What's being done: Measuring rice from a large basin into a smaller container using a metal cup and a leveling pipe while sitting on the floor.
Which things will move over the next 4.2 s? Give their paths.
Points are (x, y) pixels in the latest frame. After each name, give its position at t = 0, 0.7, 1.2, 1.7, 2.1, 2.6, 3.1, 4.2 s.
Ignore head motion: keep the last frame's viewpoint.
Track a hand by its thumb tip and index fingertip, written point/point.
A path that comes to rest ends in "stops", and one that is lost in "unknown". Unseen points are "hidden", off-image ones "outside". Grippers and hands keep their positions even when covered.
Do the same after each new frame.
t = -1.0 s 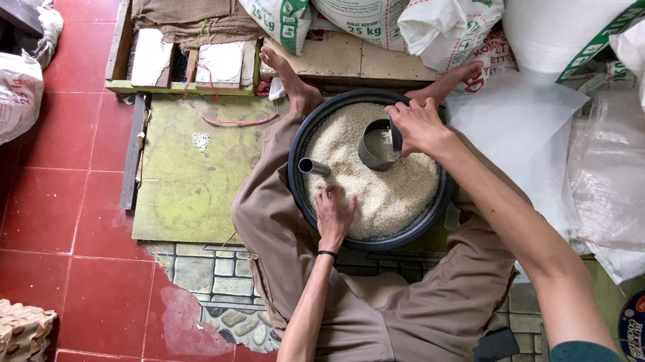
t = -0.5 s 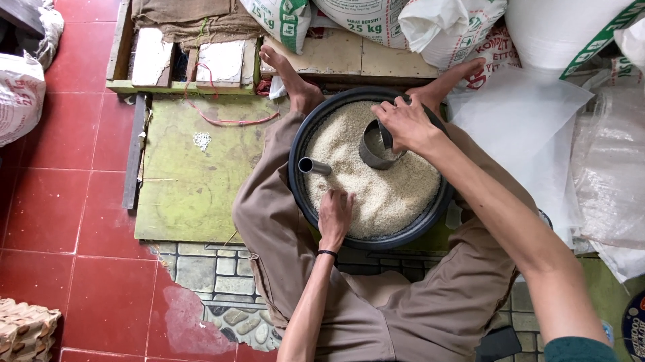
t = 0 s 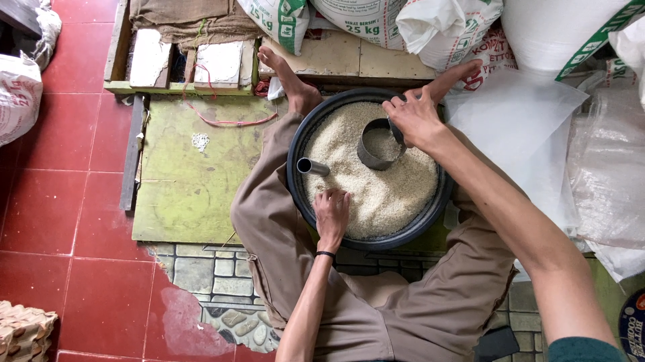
small dark metal cup: (402, 125) (397, 123) (408, 116) (405, 144) (391, 183) (375, 191) stops
large metal measuring cup: (380, 145) (380, 145) (380, 145) (380, 145) (380, 145) (380, 145) (385, 139) (369, 120)
right hand: (414, 131)/(391, 103) (408, 122)/(382, 100) (409, 123)/(382, 102) (395, 165)/(402, 113) (372, 206)/(394, 157) (402, 148)/(411, 140) (405, 137)/(407, 140) (387, 120)/(384, 124)

